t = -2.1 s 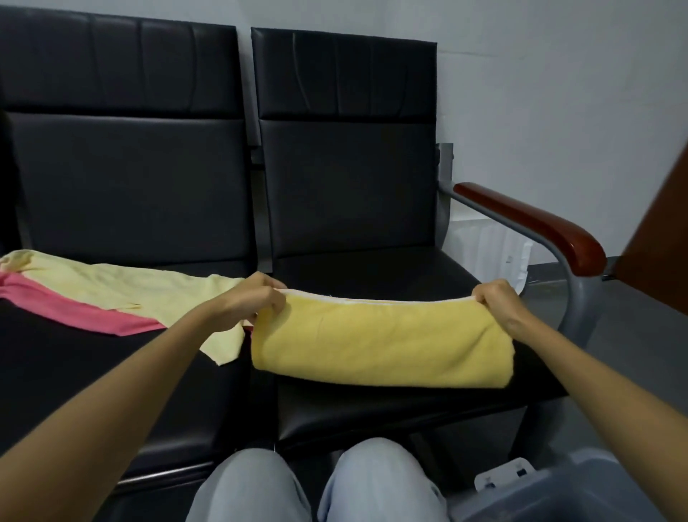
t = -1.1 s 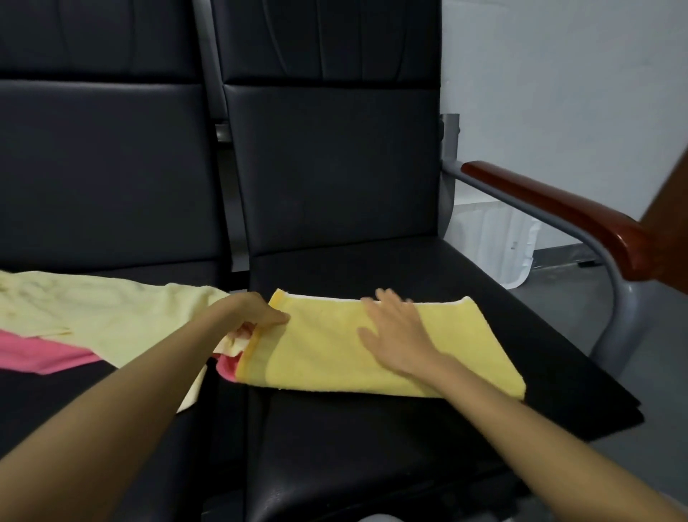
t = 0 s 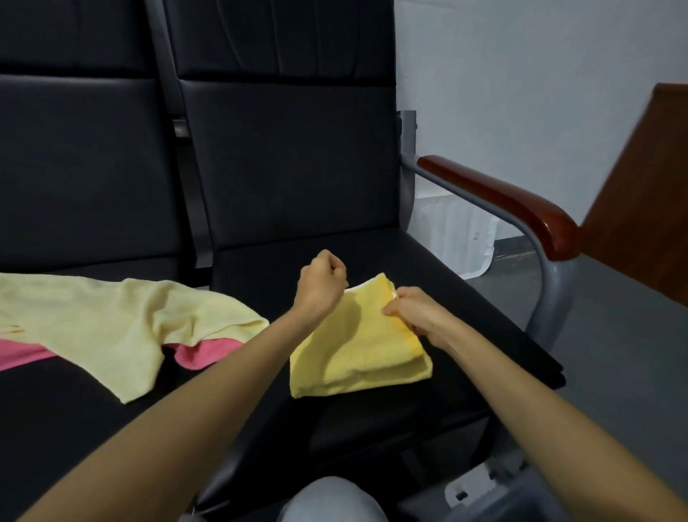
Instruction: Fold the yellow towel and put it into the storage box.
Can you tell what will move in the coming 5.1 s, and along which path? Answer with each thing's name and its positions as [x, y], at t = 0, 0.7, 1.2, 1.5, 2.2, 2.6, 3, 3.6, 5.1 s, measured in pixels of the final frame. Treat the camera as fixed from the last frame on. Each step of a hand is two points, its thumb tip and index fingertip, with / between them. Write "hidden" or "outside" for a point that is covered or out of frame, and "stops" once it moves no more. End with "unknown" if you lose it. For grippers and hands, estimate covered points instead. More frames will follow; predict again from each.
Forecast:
bright yellow towel with white edge: [360, 342] [369, 340] [386, 367] [559, 465] outside outside outside hidden hidden
pale yellow towel: [118, 323] [118, 323] [118, 323] [118, 323] [118, 323] [118, 323] [118, 323] [28, 337] [129, 369]
left hand: [335, 264]/[342, 266] [355, 320]/[349, 296] [342, 335]/[336, 314] [465, 367]/[476, 345] outside outside outside [192, 347]/[196, 326] [186, 357]/[176, 376]
right hand: [381, 307]/[384, 298] [400, 314]/[407, 293] [413, 339]/[402, 311] [568, 409]/[542, 392] outside outside outside [245, 331]/[238, 322] [219, 340]/[219, 349]

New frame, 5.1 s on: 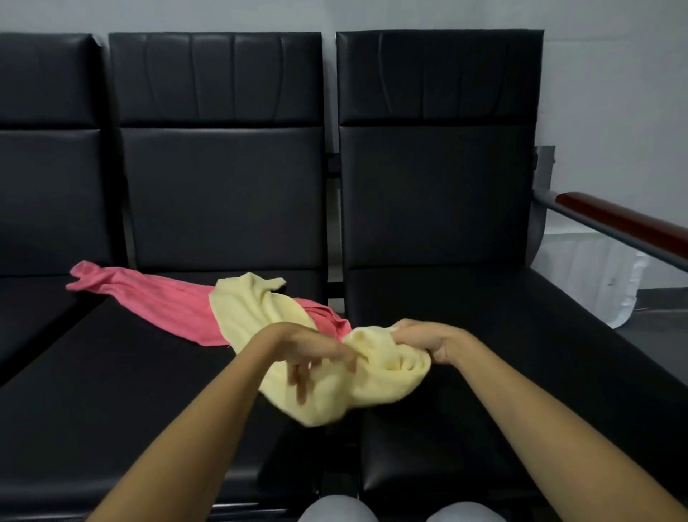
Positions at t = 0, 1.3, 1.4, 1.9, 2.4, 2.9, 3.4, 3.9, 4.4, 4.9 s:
pale yellow towel: [323, 361] [396, 350] [419, 340] [490, 327] [491, 306] [459, 324] [484, 331] [477, 356] [499, 347] [513, 354]
pink towel: [177, 307] [237, 321] [265, 326] [327, 350] stops
left hand: [352, 360]/[337, 374] [329, 309]/[329, 310] [344, 307]/[349, 302] [433, 243]/[434, 260] [439, 247]/[435, 249] [374, 240]/[378, 266] [391, 302]/[416, 303] [396, 346]/[421, 350] [387, 292]/[407, 300] [468, 314]/[458, 292]
right hand: [373, 350]/[370, 358] [439, 293]/[442, 301] [477, 287]/[480, 296] [517, 298]/[528, 296] [540, 229]/[535, 244] [496, 279]/[501, 280] [517, 288]/[511, 260] [462, 399]/[448, 396] [553, 312]/[533, 318] [553, 319]/[538, 327]

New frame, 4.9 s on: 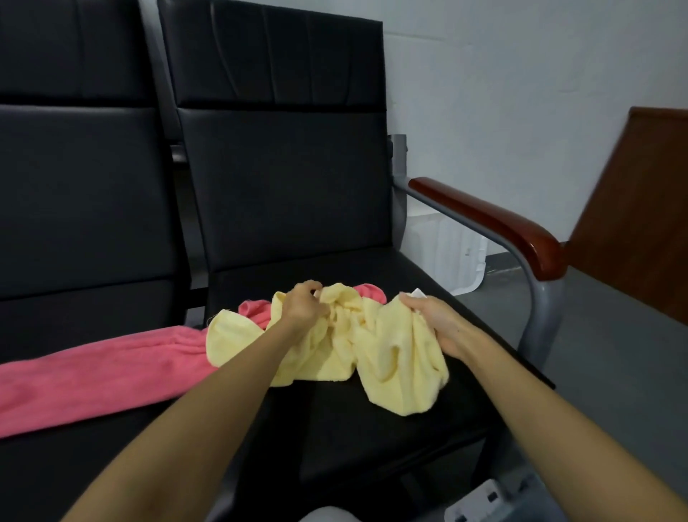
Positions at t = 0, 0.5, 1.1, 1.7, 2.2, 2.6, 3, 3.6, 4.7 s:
pale yellow towel: [353, 342] [328, 354] [301, 373] [301, 366] [291, 346] [286, 301] [275, 296] [268, 286] [295, 256]
left hand: [328, 305]/[319, 283] [319, 353]/[311, 374] [229, 285]/[237, 290] [272, 273]/[286, 260] [260, 220]/[272, 224] [155, 175]/[174, 183] [92, 184]/[105, 190] [57, 167]/[69, 177] [52, 58]/[76, 67]
right hand: [397, 299]/[388, 307] [376, 262]/[360, 265] [304, 273]/[301, 271] [266, 266]/[264, 266] [292, 274]/[301, 264] [354, 236]/[358, 249] [423, 234]/[420, 225] [380, 202]/[406, 220] [499, 66]/[474, 94]

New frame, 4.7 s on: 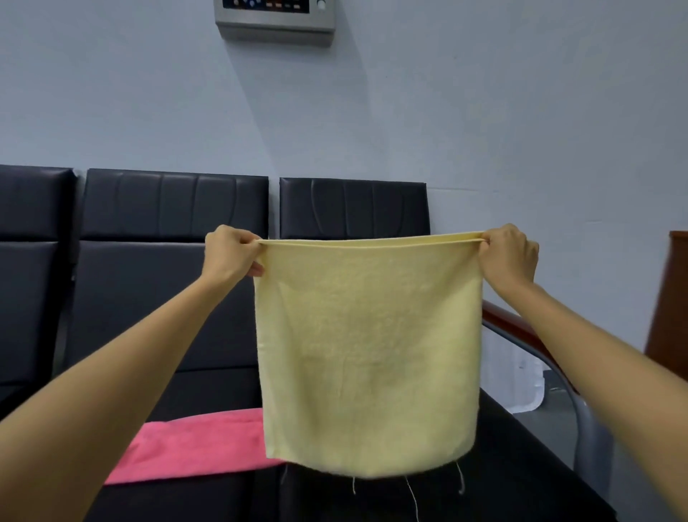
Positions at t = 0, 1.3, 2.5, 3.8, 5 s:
pale yellow towel: [368, 355] [390, 483] [374, 491] [407, 494] outside
left hand: [257, 243]/[264, 245] [284, 417]/[288, 421] [336, 364]/[335, 380] [370, 461]/[349, 435] outside
right hand: [501, 239]/[487, 254] [481, 424]/[478, 430] [367, 419]/[354, 418] [444, 457]/[465, 448] outside

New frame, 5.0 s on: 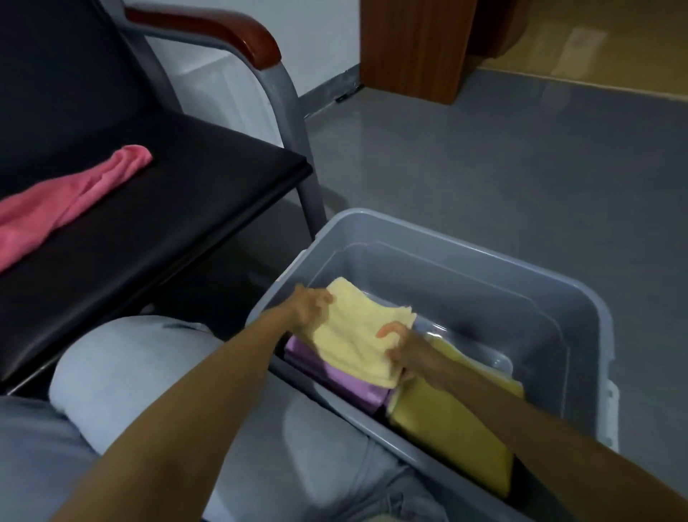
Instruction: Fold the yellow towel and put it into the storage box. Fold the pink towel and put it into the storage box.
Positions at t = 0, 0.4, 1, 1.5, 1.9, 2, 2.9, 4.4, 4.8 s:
pink towel: [54, 205] [54, 205] [54, 205] [54, 205] outside outside outside [38, 245] [66, 244]
left hand: [318, 305]/[331, 295] [308, 347]/[321, 312] [303, 290]/[289, 279] outside outside outside outside [99, 228]/[109, 228] [2, 251]/outside
right hand: [391, 353]/[379, 338] [384, 382]/[377, 361] [340, 316]/[354, 313] [97, 191]/[80, 190] [15, 232]/[4, 230] [34, 227]/[37, 213] outside [125, 165]/[121, 169] [123, 169]/[119, 164]

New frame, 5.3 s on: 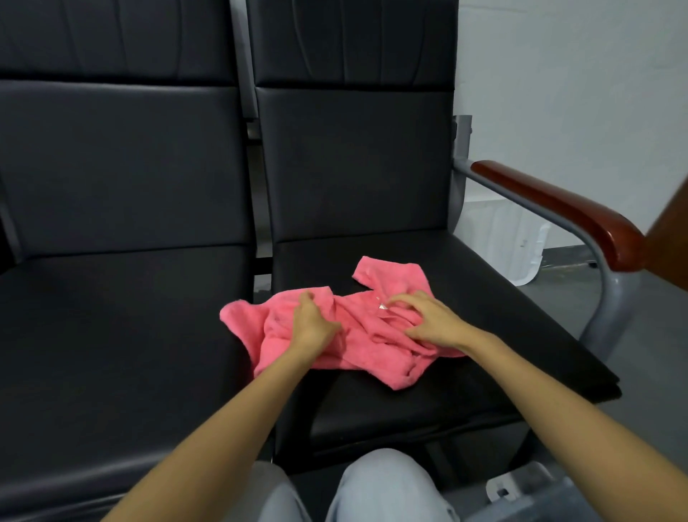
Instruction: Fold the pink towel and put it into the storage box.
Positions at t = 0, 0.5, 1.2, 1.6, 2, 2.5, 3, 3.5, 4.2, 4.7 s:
pink towel: [349, 326] [375, 327] [385, 269] [369, 294] [352, 313] [355, 306] [367, 298] [366, 310] [330, 307] [358, 212]
left hand: [339, 325]/[313, 297] [352, 325]/[368, 307] [362, 266]/[366, 263] [341, 289]/[337, 291] [314, 277]/[298, 288] [357, 224]/[336, 254] [330, 242]/[341, 226] [348, 258]/[344, 264] [234, 174]/[275, 185] [208, 90]/[232, 91]
right hand: [407, 333]/[385, 312] [429, 281]/[437, 289] [491, 308]/[495, 310] [426, 313]/[424, 322] [381, 300]/[367, 301] [361, 284]/[355, 285] [384, 231]/[378, 229] [362, 238]/[368, 245] [426, 291]/[425, 287] [553, 106]/[530, 118]

